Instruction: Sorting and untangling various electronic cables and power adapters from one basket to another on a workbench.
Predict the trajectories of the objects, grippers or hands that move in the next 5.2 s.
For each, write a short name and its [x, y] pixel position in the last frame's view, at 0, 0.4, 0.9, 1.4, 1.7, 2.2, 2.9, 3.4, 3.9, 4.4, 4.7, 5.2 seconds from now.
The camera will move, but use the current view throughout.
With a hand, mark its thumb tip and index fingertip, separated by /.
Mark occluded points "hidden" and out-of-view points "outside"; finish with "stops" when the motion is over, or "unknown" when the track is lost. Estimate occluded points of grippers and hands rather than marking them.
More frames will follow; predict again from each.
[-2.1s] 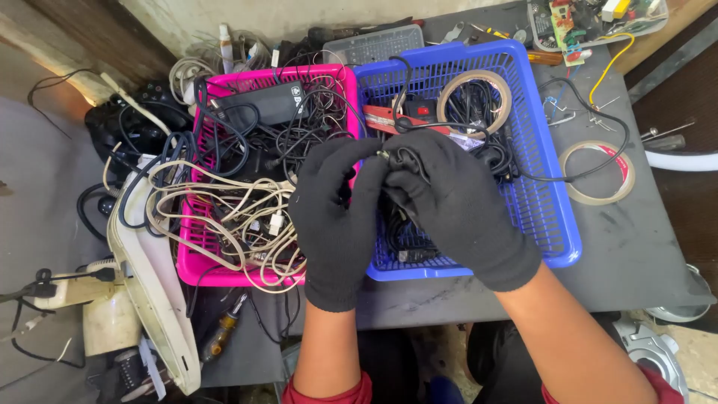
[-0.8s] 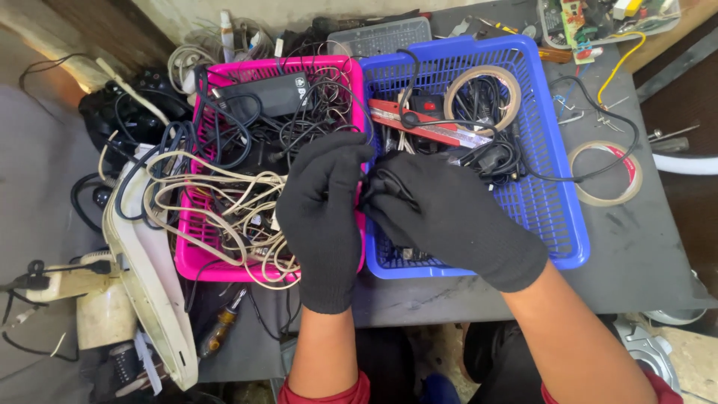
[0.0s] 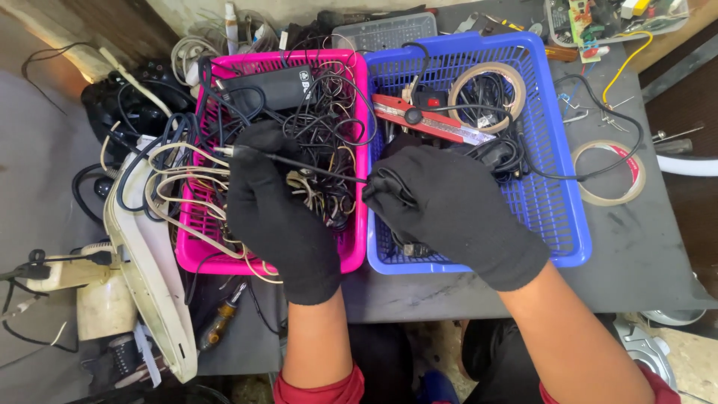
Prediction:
black cable with barrel plug: [320, 171] [336, 140] [345, 143] [346, 159] [334, 149] [357, 135] [337, 150] [359, 145] [376, 148] [343, 157] [344, 157] [343, 196]
black wiping cloth: [388, 185] [403, 181] [409, 174] [406, 178] [409, 171] [417, 167] [409, 170] [423, 150] [426, 143] [421, 154] [453, 135] [447, 154]
left hand: [241, 154]/[283, 144] [359, 148]/[392, 156] [379, 152]/[393, 154] [287, 145]/[319, 134] [374, 154]/[390, 154] [387, 151]/[400, 156] [379, 150]/[391, 148] [295, 146]/[316, 144] [339, 145]/[358, 150] [388, 151]/[395, 150] [386, 155]/[393, 147] [408, 198]/[422, 195]
right hand: [376, 194]/[381, 187] [390, 182]/[402, 174] [398, 174]/[414, 180] [389, 183]/[394, 176] [388, 173]/[409, 174] [402, 167]/[409, 160] [389, 177]/[406, 168] [407, 150]/[419, 143] [417, 142]/[422, 124] [412, 167]/[406, 141] [450, 148]/[434, 117] [477, 148]/[459, 106]

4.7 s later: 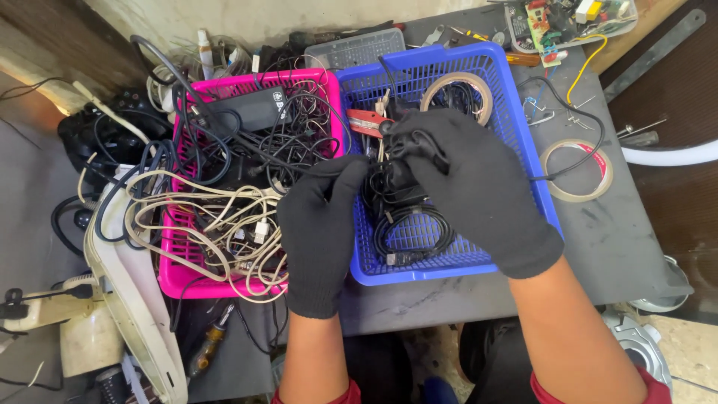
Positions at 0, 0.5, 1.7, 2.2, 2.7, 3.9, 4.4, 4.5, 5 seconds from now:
black cable with barrel plug: [314, 173] [314, 211] [274, 182] [301, 167] [353, 181] [368, 183] [367, 153] [346, 142] [381, 138]
black wiping cloth: [417, 146] [415, 164] [358, 192] [402, 175] [458, 144] [457, 146] [478, 132] [470, 136] [444, 158]
left hand: [355, 169]/[363, 160] [374, 210]/[389, 206] [305, 163]/[329, 182] [358, 169]/[375, 180] [322, 156]/[347, 193] [420, 215]/[371, 244] [330, 171]/[323, 214] [326, 164]/[320, 183] [410, 182]/[415, 161]
right hand: [416, 158]/[398, 130] [442, 156]/[421, 117] [370, 185]/[356, 141] [425, 153]/[404, 140] [501, 111]/[485, 93] [492, 113]/[477, 121] [508, 117]/[506, 91] [505, 107]/[534, 59] [465, 135]/[472, 104]

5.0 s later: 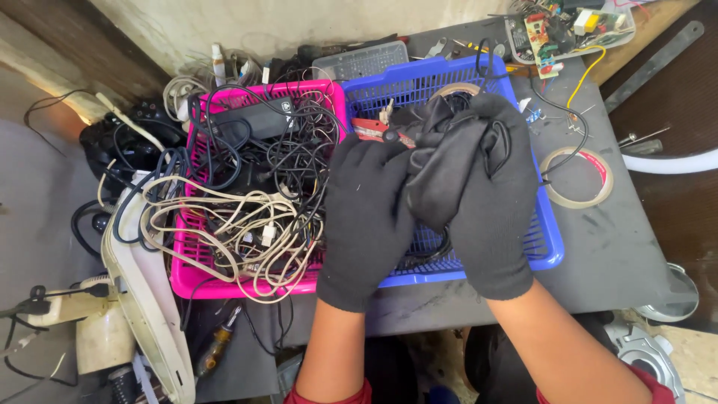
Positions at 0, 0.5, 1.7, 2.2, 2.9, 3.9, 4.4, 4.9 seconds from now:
black cable with barrel plug: [387, 140] [347, 161] [363, 105] [509, 116] [525, 113] [424, 139] [489, 103] [416, 142]
black wiping cloth: [449, 159] [414, 163] [434, 155] [448, 149] [449, 148] [507, 101] [432, 142] [487, 107]
left hand: [415, 183]/[420, 162] [406, 179]/[397, 154] [401, 173]/[386, 121] [414, 178]/[412, 140] [410, 177]/[402, 167] [401, 164]/[404, 152] [399, 187]/[398, 160] [397, 161]/[397, 147]
right hand: [469, 138]/[476, 107] [399, 134]/[396, 121] [456, 122]/[439, 114] [432, 167]/[462, 105] [493, 121]/[465, 110] [399, 150]/[396, 117] [408, 137]/[412, 92] [453, 108]/[454, 79]

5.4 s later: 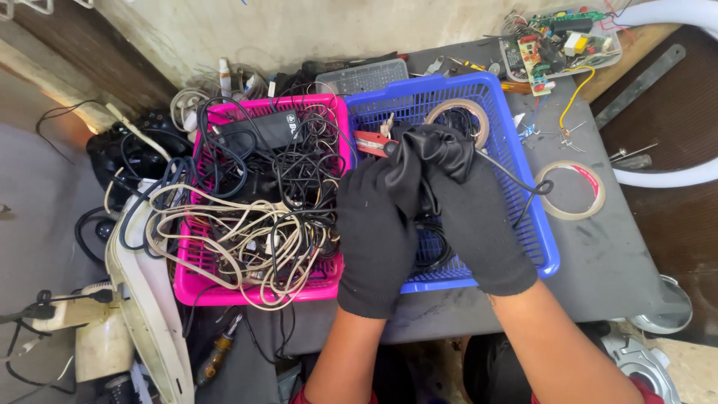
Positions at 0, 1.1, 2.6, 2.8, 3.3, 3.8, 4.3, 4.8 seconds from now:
black cable with barrel plug: [488, 160] [411, 165] [396, 169] [412, 157] [482, 156] [394, 154] [390, 176] [412, 157]
black wiping cloth: [424, 159] [470, 138] [453, 144] [499, 132] [422, 159] [444, 148] [434, 154] [504, 128]
left hand: [403, 210]/[397, 167] [391, 184]/[394, 177] [389, 181]/[390, 171] [379, 174]/[379, 170] [396, 195]/[396, 170] [397, 175]/[378, 145] [387, 180]/[390, 175] [384, 175]/[383, 176]
right hand: [419, 141]/[419, 115] [432, 129]/[428, 108] [444, 126]/[432, 110] [461, 122]/[446, 108] [454, 122]/[438, 111] [465, 112]/[446, 102] [472, 108]/[448, 101] [498, 107]/[473, 101]

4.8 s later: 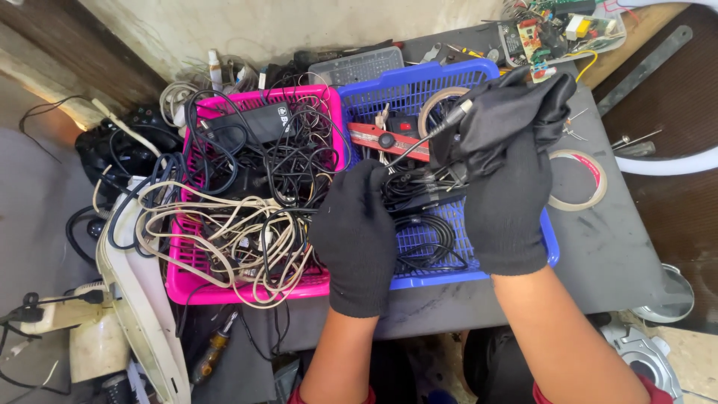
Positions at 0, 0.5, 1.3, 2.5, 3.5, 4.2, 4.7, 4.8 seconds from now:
black cable with barrel plug: [409, 149] [401, 161] [407, 146] [429, 159] [430, 152] [425, 163] [437, 156] [427, 150]
black wiping cloth: [505, 118] [459, 123] [466, 133] [441, 151] [443, 152] [432, 145] [467, 138] [442, 145]
left hand: [381, 169]/[379, 170] [384, 172]/[385, 171] [375, 173]/[377, 168] [417, 176]/[415, 169] [411, 172]/[406, 161] [420, 174]/[416, 167] [423, 178]/[421, 171] [413, 176]/[413, 168]
right hand: [498, 96]/[472, 90] [464, 99]/[438, 119] [454, 142]/[463, 120] [461, 115]/[456, 95] [463, 113]/[457, 97] [420, 124]/[410, 109] [506, 106]/[483, 90] [471, 106]/[452, 97]

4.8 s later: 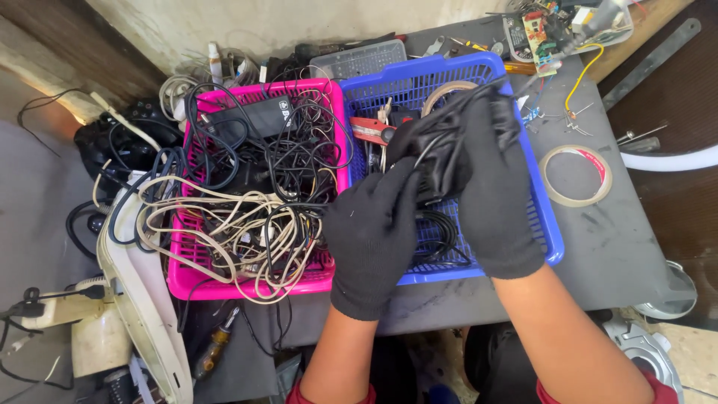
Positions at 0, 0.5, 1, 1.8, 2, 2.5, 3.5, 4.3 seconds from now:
black cable with barrel plug: [430, 148] [441, 154] [393, 152] [406, 157] [410, 154] [426, 152] [395, 138] [422, 152]
black wiping cloth: [445, 144] [452, 141] [418, 155] [427, 148] [430, 154] [438, 147] [421, 153] [434, 146]
left hand: [416, 175]/[415, 167] [423, 176]/[421, 169] [401, 173]/[395, 169] [399, 166]/[406, 151] [411, 166]/[413, 163] [408, 170]/[410, 178] [394, 170]/[393, 180] [404, 177]/[412, 191]
right hand: [475, 104]/[456, 94] [483, 99]/[462, 104] [465, 100]/[448, 106] [419, 131]/[408, 132] [406, 133]/[394, 126] [459, 116]/[446, 108] [428, 118]/[420, 115] [444, 120]/[437, 115]

